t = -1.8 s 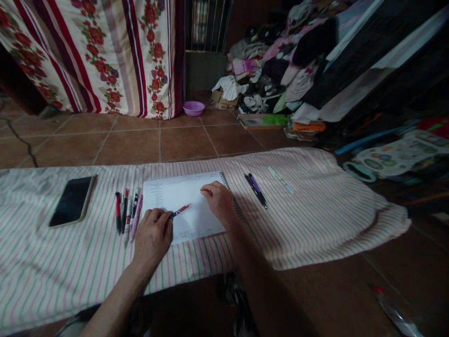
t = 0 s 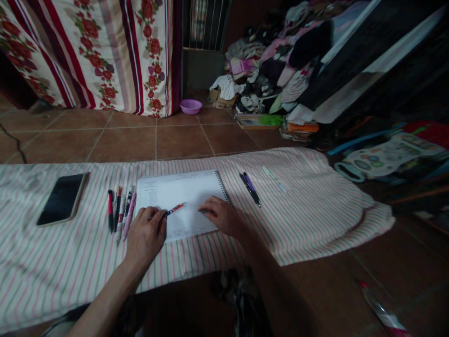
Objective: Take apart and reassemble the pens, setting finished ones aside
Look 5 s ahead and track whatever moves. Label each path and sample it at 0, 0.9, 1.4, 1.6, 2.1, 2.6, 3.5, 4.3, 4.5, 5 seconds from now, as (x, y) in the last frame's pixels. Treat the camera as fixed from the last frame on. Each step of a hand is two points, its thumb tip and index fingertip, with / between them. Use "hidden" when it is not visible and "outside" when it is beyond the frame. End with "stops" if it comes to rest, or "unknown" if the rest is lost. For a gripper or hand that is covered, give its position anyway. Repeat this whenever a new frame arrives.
right hand: (207, 213)/(199, 212) (208, 211)/(207, 210) (206, 212)/(207, 210) (207, 213)/(208, 211) (206, 209)/(208, 207) (196, 204)/(190, 200) (189, 207)/(186, 209) (195, 204)/(192, 205) (198, 203)/(194, 204) (201, 202)/(198, 202)

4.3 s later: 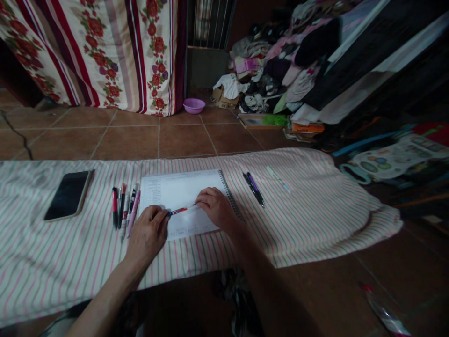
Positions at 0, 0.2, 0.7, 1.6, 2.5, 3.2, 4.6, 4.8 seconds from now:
blue and red pen: (173, 213) (173, 212) (171, 213) (170, 213) (169, 212) (171, 213) (161, 216) (160, 215)
left hand: (169, 218)/(169, 210) (167, 218)/(168, 211) (167, 218)/(167, 211) (164, 218)/(165, 211) (164, 218)/(164, 212) (164, 219)/(165, 212) (158, 215)/(155, 207) (156, 215)/(154, 210)
right hand: (198, 203)/(195, 204) (201, 202)/(197, 203) (205, 201)/(201, 202) (214, 198)/(210, 198) (211, 197)/(207, 198) (209, 196)/(205, 194) (175, 218)/(174, 216) (175, 219)/(175, 214)

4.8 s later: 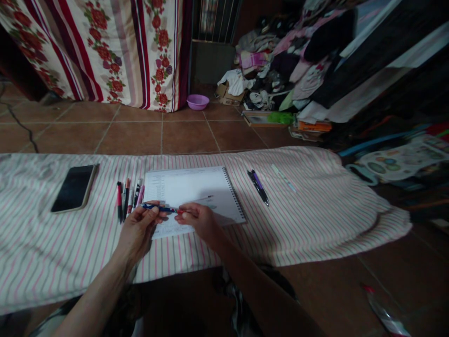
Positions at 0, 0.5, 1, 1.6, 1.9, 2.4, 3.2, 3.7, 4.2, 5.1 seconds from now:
blue and red pen: (164, 210) (160, 208) (160, 208) (158, 206) (158, 207) (162, 210) (155, 214) (154, 214) (158, 217) (156, 210)
left hand: (161, 210)/(159, 205) (158, 207)/(155, 202) (157, 207)/(155, 200) (156, 206)/(153, 201) (155, 206)/(152, 201) (156, 214)/(154, 207) (151, 218)/(147, 210) (150, 218)/(146, 211) (154, 222)/(150, 214) (143, 219)/(156, 208)
right hand: (179, 214)/(179, 210) (179, 213)/(178, 210) (179, 212)/(177, 210) (179, 212)/(180, 209) (180, 211)/(180, 209) (184, 208)/(184, 206) (181, 210)/(182, 208) (182, 210)/(181, 208) (182, 208)/(183, 207) (185, 207)/(185, 205)

